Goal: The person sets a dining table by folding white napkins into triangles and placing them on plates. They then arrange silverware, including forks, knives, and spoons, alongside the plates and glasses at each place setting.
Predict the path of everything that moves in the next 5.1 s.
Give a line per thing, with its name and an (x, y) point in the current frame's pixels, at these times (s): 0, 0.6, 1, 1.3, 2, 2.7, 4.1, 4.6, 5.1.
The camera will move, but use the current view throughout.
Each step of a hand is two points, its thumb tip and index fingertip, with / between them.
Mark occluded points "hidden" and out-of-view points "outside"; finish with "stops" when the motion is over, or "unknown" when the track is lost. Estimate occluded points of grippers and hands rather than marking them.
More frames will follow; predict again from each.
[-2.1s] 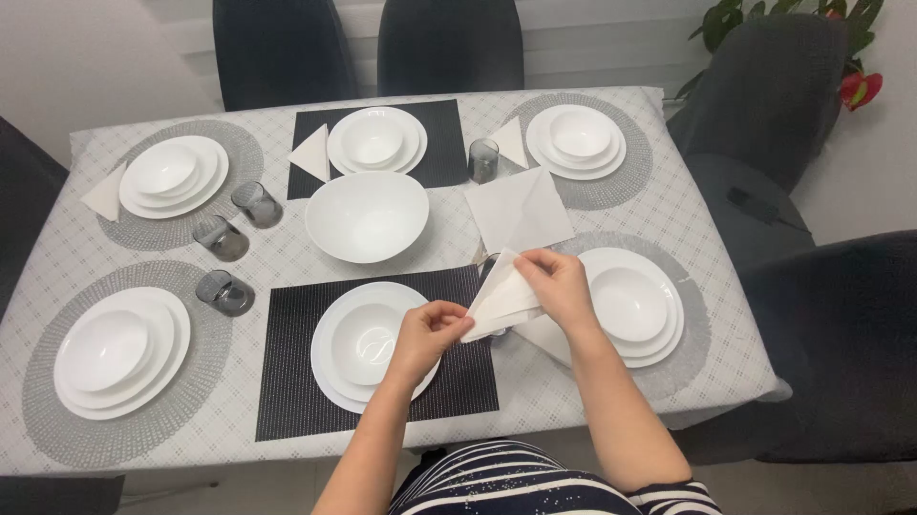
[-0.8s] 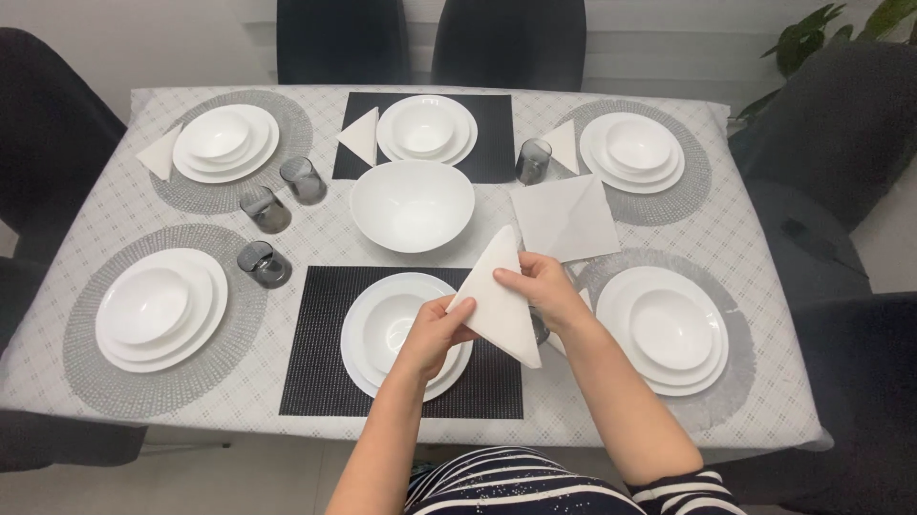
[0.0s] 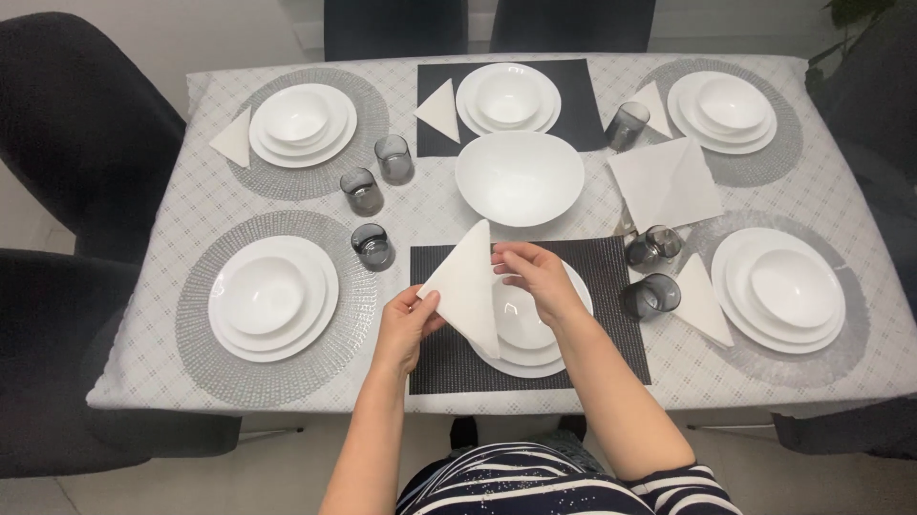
white paper napkin: (467, 288) (436, 307) (441, 315) (440, 315) (440, 320) stops
left hand: (438, 292)/(438, 289) (413, 312)/(412, 308) (418, 317)/(417, 315) (419, 319)/(413, 321) (418, 329)/(411, 326) (436, 296)/(428, 281) (592, 248)/(575, 218) (581, 252)/(565, 227) (580, 252)/(565, 228)
right hand: (502, 253)/(496, 247) (522, 267)/(516, 263) (539, 272)/(530, 268) (545, 274)/(538, 270) (559, 276)/(554, 272) (572, 290)/(572, 280) (704, 221)/(717, 214) (692, 187)/(705, 184) (698, 180)/(699, 174)

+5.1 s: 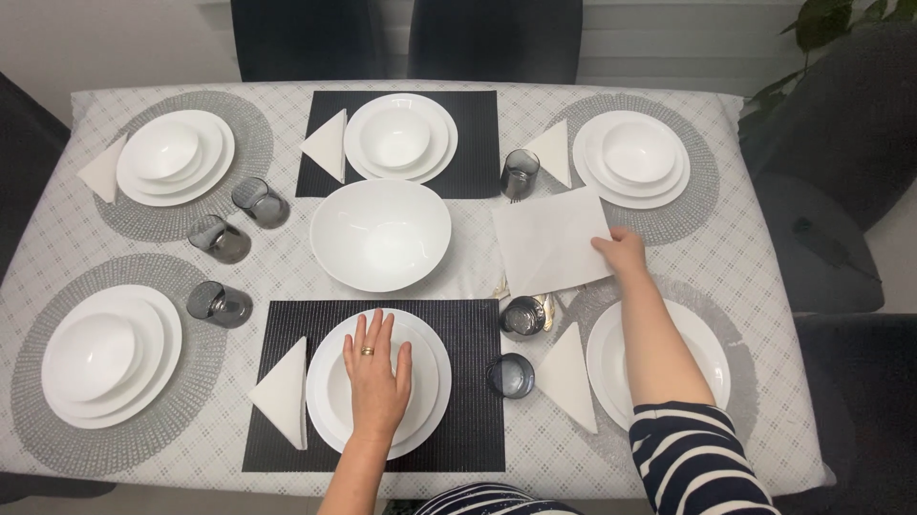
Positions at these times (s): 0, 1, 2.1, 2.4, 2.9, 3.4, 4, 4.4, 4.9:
white paper napkin: (553, 240) (424, 304) (394, 318) (399, 321) (400, 340) (404, 368) (401, 366) stops
left hand: (405, 347)/(392, 317) (341, 335)/(371, 317) (315, 334)/(313, 319) (300, 331)/(301, 319) (286, 334)/(289, 318) (284, 333)/(285, 327) (284, 328)/(295, 319) (308, 326)/(290, 308) (310, 332)/(303, 311)
right hand: (594, 242)/(599, 233) (470, 307)/(452, 290) (461, 351)/(473, 329) (475, 349)/(486, 331) (498, 338)/(507, 325) (504, 348)/(510, 346) (499, 351)/(504, 340) (474, 363)/(484, 339) (465, 372)/(483, 332)

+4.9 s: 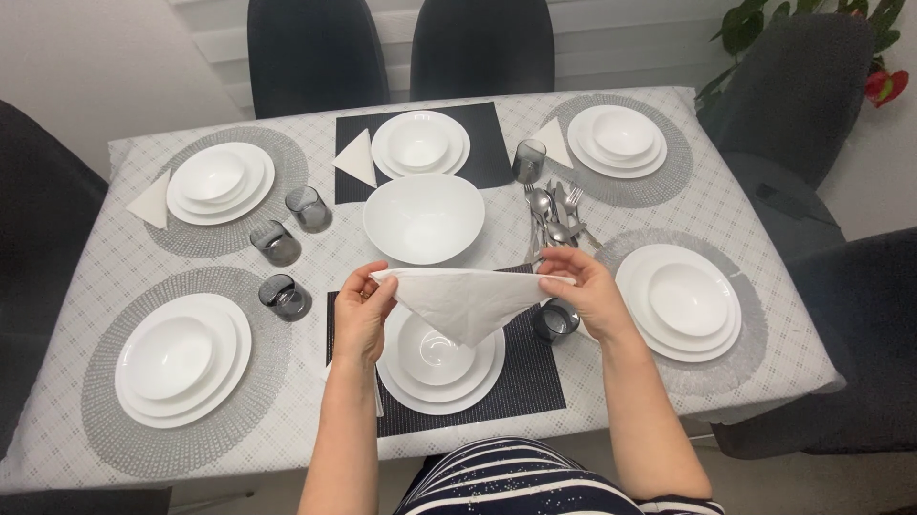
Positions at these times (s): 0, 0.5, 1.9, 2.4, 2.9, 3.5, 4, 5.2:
white paper napkin: (468, 298) (477, 297) (505, 327) (501, 307) (521, 289) (522, 280) (497, 301) (460, 307)
left hand: (394, 278)/(383, 264) (390, 285)/(380, 271) (480, 308)/(483, 307) (476, 295)/(479, 296) (465, 320)/(467, 316) (446, 319)/(447, 305) (479, 301)/(478, 300) (437, 279)/(444, 272)
right hand: (535, 285)/(543, 252) (542, 272)/(544, 266) (545, 237)/(535, 238) (503, 269)/(505, 277) (535, 247)/(536, 253) (535, 245)/(535, 251) (502, 271)/(504, 272) (506, 292)/(488, 294)

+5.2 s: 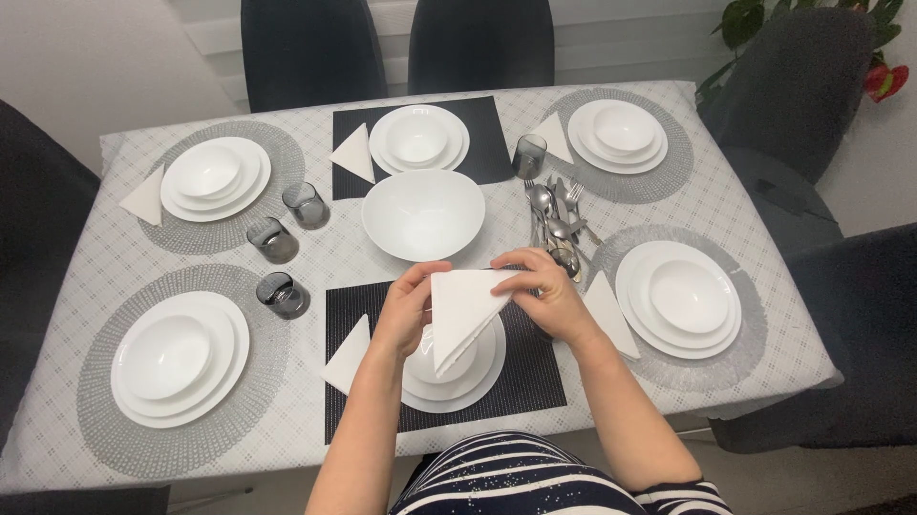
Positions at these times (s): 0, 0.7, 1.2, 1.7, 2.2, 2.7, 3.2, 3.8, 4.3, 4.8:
white paper napkin: (463, 306) (466, 300) (468, 303) (437, 325) (400, 335) (409, 304) (429, 285) (369, 304) (259, 327) (223, 319)
left hand: (439, 277)/(446, 269) (440, 286)/(440, 266) (448, 296)/(442, 276) (422, 314)/(420, 307) (385, 326)/(384, 318) (413, 339)/(410, 329) (408, 345)/(411, 342) (363, 326)/(362, 321) (253, 350)/(258, 343) (214, 349)/(220, 344)
right hand: (510, 290)/(493, 293) (534, 277)/(521, 247) (468, 280)/(475, 271) (465, 278)/(467, 275) (436, 289)/(430, 291) (420, 286)/(424, 285) (439, 264)/(442, 264) (367, 307)/(374, 300) (262, 336)/(273, 328) (236, 334)/(263, 303)

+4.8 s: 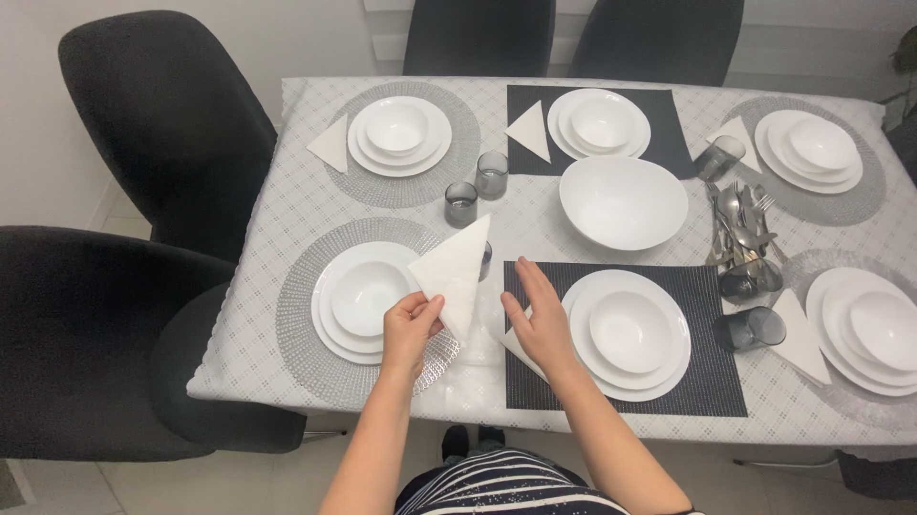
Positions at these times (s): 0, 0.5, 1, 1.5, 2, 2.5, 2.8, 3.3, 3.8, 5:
white paper napkin: (454, 272) (442, 263) (351, 260) (289, 290) (308, 312) (298, 311) stops
left hand: (441, 299)/(438, 295) (434, 287)/(432, 284) (342, 285)/(343, 282) (285, 306)/(286, 305) (297, 325)/(296, 327) (295, 333)/(283, 341) (279, 312)/(269, 313) (387, 285)/(375, 250) (465, 294)/(449, 254) (599, 269)/(581, 232)
right hand: (504, 289)/(516, 264) (496, 289)/(506, 256) (462, 283)/(474, 253) (425, 288)/(440, 259) (425, 289)/(445, 261) (438, 291)/(461, 265) (448, 296)/(474, 271) (470, 308)/(500, 283) (533, 309)/(560, 284) (666, 281)/(686, 257)

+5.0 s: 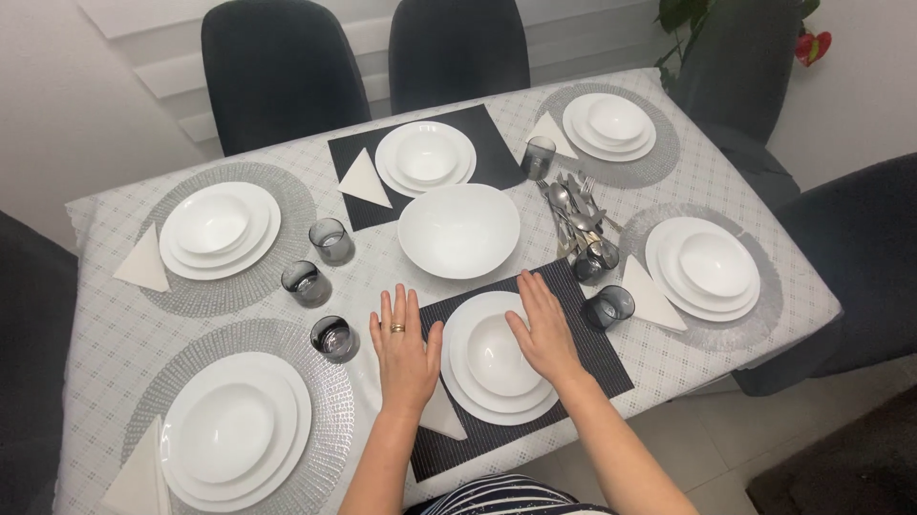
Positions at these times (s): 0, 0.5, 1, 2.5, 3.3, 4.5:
silver table knife: hidden hidden hidden (587, 224) (592, 230) (610, 184)
left hand: (440, 324)/(412, 292) (447, 316)/(423, 285) (489, 299)/(462, 271) (506, 302)/(477, 282) (488, 312)/(458, 293) (519, 297)/(501, 283)
right hand: (507, 311)/(519, 278) (515, 302)/(528, 273) (566, 270)/(575, 243) (613, 229)/(612, 236) (589, 215)/(593, 222) (642, 146)/(638, 150)

